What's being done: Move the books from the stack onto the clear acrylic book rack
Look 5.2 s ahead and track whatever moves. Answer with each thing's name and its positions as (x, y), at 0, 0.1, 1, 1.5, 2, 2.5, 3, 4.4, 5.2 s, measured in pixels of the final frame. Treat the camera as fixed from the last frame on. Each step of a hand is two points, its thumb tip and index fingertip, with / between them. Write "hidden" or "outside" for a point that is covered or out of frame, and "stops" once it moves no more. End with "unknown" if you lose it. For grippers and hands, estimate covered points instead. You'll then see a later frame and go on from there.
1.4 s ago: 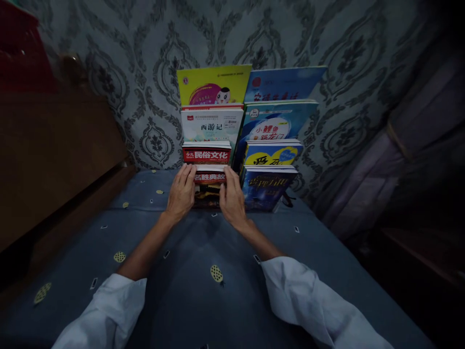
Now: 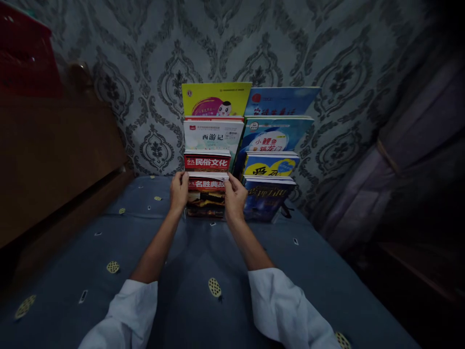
left hand: (185, 173)/(189, 175) (185, 173)/(189, 177) (185, 173)/(188, 173) (187, 177)/(189, 170) (185, 178)/(188, 170) (186, 178)/(187, 168) (197, 188)/(207, 172) (189, 183)/(187, 172) unknown
right hand: (226, 179)/(226, 172) (227, 178)/(224, 173) (229, 177)/(226, 174) (233, 179)/(227, 174) (226, 185)/(223, 178) (225, 191)/(225, 182) (219, 206)/(223, 194) (220, 195)/(225, 182) (228, 149)/(226, 155)

